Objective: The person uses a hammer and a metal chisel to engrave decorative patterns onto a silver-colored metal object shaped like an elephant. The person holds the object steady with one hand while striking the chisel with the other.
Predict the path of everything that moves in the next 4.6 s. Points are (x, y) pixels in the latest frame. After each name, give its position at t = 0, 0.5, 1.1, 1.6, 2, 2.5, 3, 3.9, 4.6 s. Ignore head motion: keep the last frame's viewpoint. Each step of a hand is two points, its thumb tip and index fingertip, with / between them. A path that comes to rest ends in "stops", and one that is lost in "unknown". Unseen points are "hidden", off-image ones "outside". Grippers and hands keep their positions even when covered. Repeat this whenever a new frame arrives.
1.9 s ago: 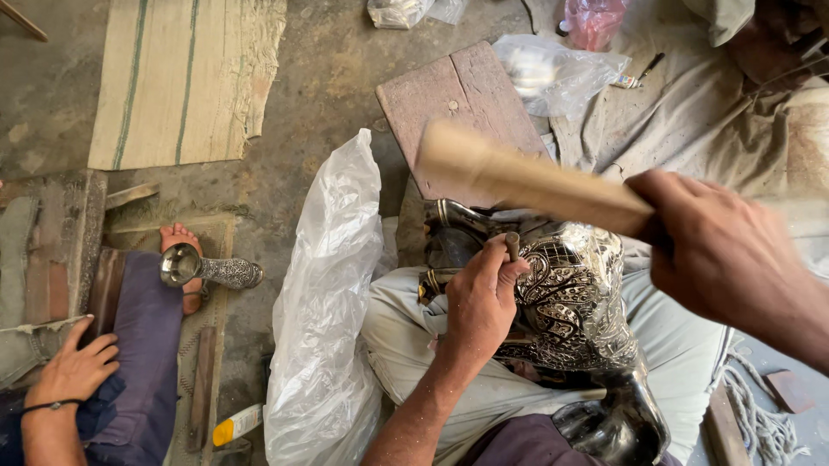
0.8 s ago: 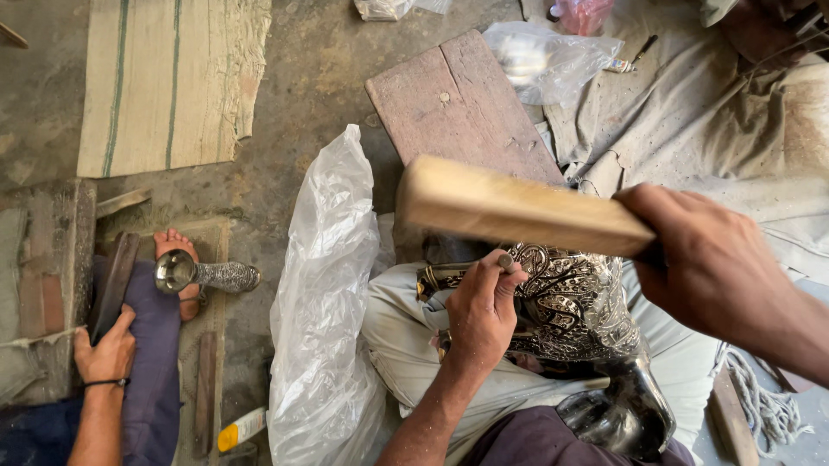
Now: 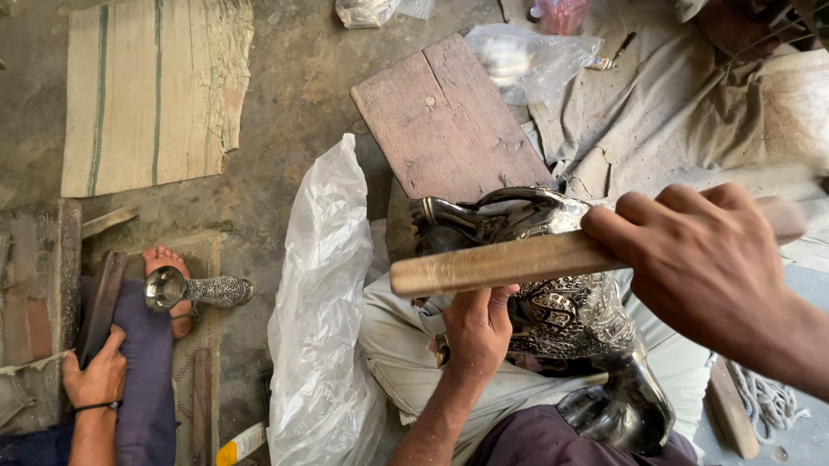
wooden mallet stick: (589, 251) (545, 264) (534, 282) (548, 294) (548, 302) (577, 294) (701, 230) (729, 295) (814, 292)
small metal chisel: hidden hidden hidden hidden hidden hidden (488, 298) (470, 277) (616, 254)
left hand: (511, 279)/(505, 274) (506, 289)/(502, 279) (499, 299)/(495, 291) (503, 306)/(500, 296) (508, 305)/(504, 290) (484, 318)/(481, 296) (502, 296)/(491, 287) (482, 275)/(469, 262) (609, 271)/(626, 236)
right hand: (625, 231)/(608, 230) (615, 255)/(588, 233) (599, 260)/(574, 240) (595, 267)/(574, 249) (595, 275)/(567, 258) (631, 275)/(613, 244) (688, 300)/(728, 285) (696, 349)/(717, 355) (729, 302)/(753, 289)

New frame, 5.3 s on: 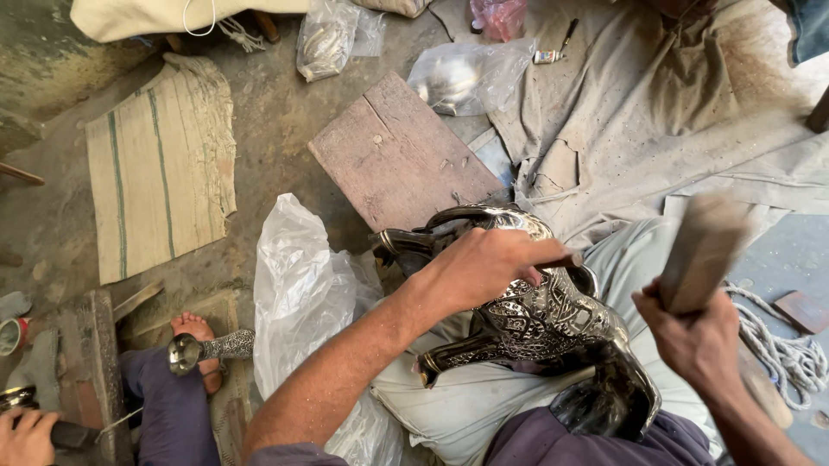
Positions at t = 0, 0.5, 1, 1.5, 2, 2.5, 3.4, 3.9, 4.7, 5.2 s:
wooden mallet stick: (700, 265) (727, 216) (670, 246) (753, 233) (702, 286) (713, 326) (637, 313) (615, 305) (626, 305) (628, 295)
small metal chisel: (557, 261) (529, 247) (531, 256) (538, 263) (545, 275) (549, 281) (552, 304) (536, 295) (540, 300) (536, 293)
left hand: (519, 260)/(563, 250) (520, 265)/(532, 231) (518, 270)/(536, 244) (532, 279)/(547, 250) (531, 284)/(552, 265) (533, 289)/(560, 270) (537, 289)/(564, 293) (533, 291)/(557, 294) (532, 300)/(560, 304) (521, 280)/(549, 276)
right hand: (645, 303)/(664, 285) (690, 256)/(698, 241) (688, 266)/(697, 252) (672, 289)/(684, 280) (662, 307)/(679, 298) (617, 348)/(644, 345) (612, 329)/(629, 309) (667, 326)/(646, 307) (635, 317)/(641, 317) (628, 326)/(651, 312)

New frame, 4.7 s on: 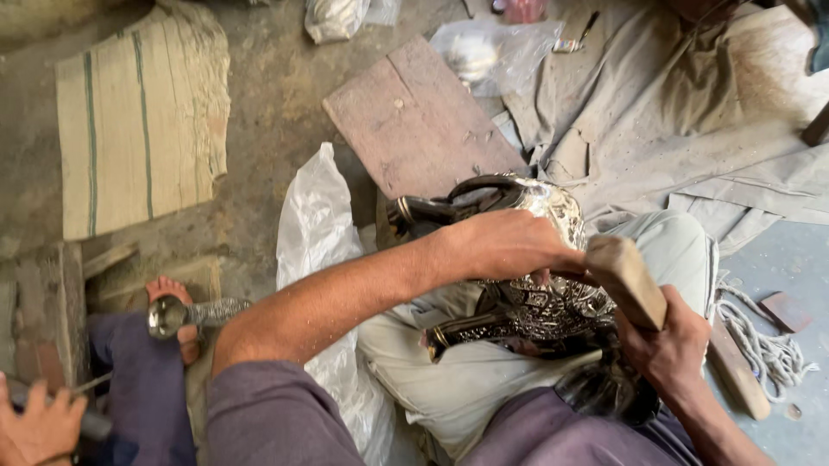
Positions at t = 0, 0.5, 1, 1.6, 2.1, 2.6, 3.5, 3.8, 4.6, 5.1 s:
wooden mallet stick: (635, 291) (635, 282) (743, 267) (705, 273) (654, 281) (658, 281) (681, 279) (702, 288) (629, 282) (661, 279)
small metal chisel: (570, 274) (569, 265) (532, 203) (589, 240) (591, 259) (586, 257) (585, 255) (572, 256) (562, 255) (566, 255)
left hand: (563, 273)/(590, 279) (554, 252)/(584, 249) (537, 231)/(534, 187) (574, 252)/(608, 217) (568, 247)/(605, 244) (559, 248)/(607, 240) (564, 262)/(587, 241) (557, 262)/(586, 252) (539, 254)/(586, 240) (542, 257)/(578, 239)
right hand: (643, 303)/(648, 303) (635, 312)/(656, 300) (682, 323)/(720, 308) (656, 323)/(688, 310) (642, 294)/(660, 287) (641, 295)/(662, 281) (654, 309)/(676, 289) (642, 309)/(662, 301) (635, 319)/(657, 296) (649, 316)/(678, 280)

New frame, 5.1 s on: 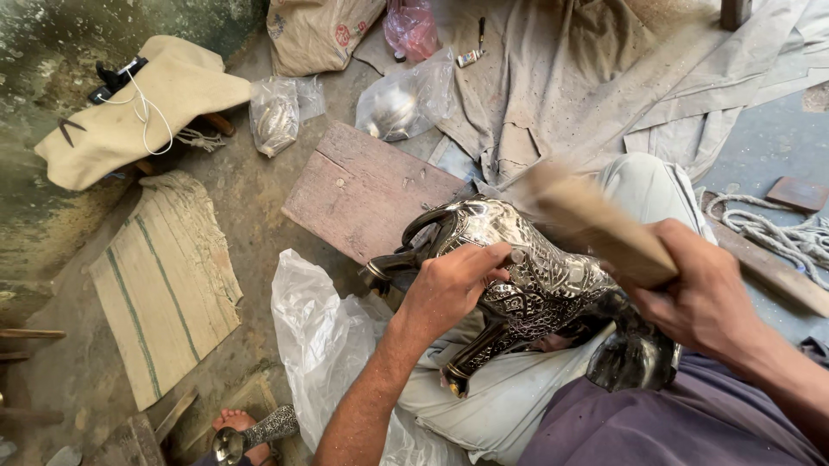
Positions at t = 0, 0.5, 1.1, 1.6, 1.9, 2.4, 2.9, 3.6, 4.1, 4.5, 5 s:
wooden mallet stick: (619, 239) (638, 214) (595, 230) (609, 212) (593, 248) (576, 248) (578, 259) (566, 252) (559, 269) (558, 276) (577, 255)
small metal chisel: (509, 260) (502, 256) (501, 258) (499, 256) (499, 262) (499, 272) (500, 282) (487, 271) (490, 274) stops
left hand: (494, 269)/(509, 244) (497, 271)/(504, 245) (494, 268)/(503, 248) (491, 272)/(498, 252) (488, 271)/(494, 249) (488, 277)/(495, 257) (481, 280)/(494, 260) (483, 282)/(488, 265) (483, 286)/(492, 272) (483, 287)/(489, 276) (474, 286)/(494, 269)
right hand: (625, 278)/(634, 234) (619, 277)/(634, 249) (618, 256)/(620, 223) (614, 261)/(610, 225) (616, 257)/(609, 217) (606, 267)/(598, 227) (604, 288)/(596, 241) (596, 294)/(593, 249) (592, 299)/(592, 250) (597, 299)/(594, 255) (599, 288)/(596, 244)

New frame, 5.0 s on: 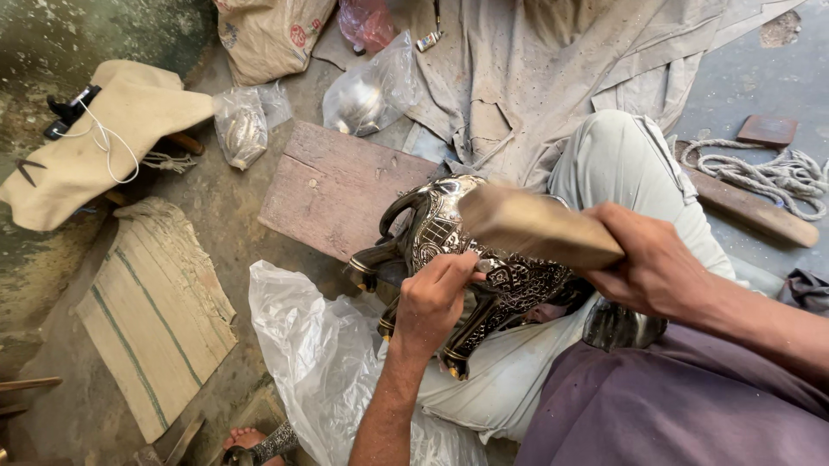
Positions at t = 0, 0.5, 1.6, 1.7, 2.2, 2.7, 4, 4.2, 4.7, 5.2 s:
wooden mallet stick: (560, 233) (588, 234) (640, 218) (614, 212) (578, 203) (618, 226) (620, 204) (606, 205) (667, 205) (669, 195)
small metal chisel: (481, 268) (477, 267) (457, 266) (456, 268) (459, 274) (467, 275) (489, 247) (487, 247) (483, 246) (481, 241)
left hand: (462, 279)/(478, 258) (467, 272)/(468, 261) (454, 269)/(460, 266) (459, 272)/(457, 267) (456, 275)/(460, 271) (458, 274)/(461, 268) (466, 246)/(488, 238) (465, 247)/(483, 241) (467, 248)/(482, 245) (468, 246)/(479, 238)
right hand: (586, 264)/(576, 220) (596, 227)/(594, 211) (643, 227)/(650, 223) (639, 229)/(649, 217) (656, 215)/(651, 211) (643, 225)/(633, 221) (641, 224)/(645, 202) (648, 224)/(648, 210) (652, 215)/(652, 205) (673, 208)/(671, 203)

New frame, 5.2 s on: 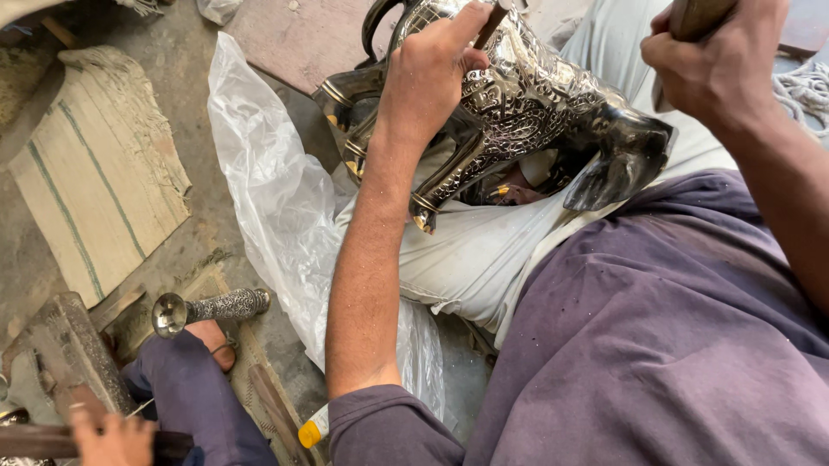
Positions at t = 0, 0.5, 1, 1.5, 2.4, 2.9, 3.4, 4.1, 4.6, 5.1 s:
wooden mallet stick: (694, 23) (701, 24) (650, 1) outside (662, 7) (636, 60) (730, 105) (712, 98) outside outside
small metal chisel: (490, 27) (489, 35) (476, 51) (473, 52) (487, 72) (480, 98) (379, 183) (414, 159) (458, 65) (505, 69)
left hand: (472, 46)/(490, 8) (476, 53)/(487, 21) (476, 63)/(480, 34) (466, 57)/(474, 44) (474, 76)/(488, 63) (467, 98)/(481, 82) (387, 178)/(373, 176) (425, 152)/(409, 144) (469, 79)/(453, 45) (481, 81)/(497, 44)
right hand: (696, 44)/(696, 31) (686, 44)/(682, 31) (670, 36)/(686, 23) (670, 33)/(671, 10) (659, 47)/(675, 3) (654, 62)/(656, 37) (706, 159)/(734, 127) (687, 146)/(712, 139) (714, 18)/outside outside

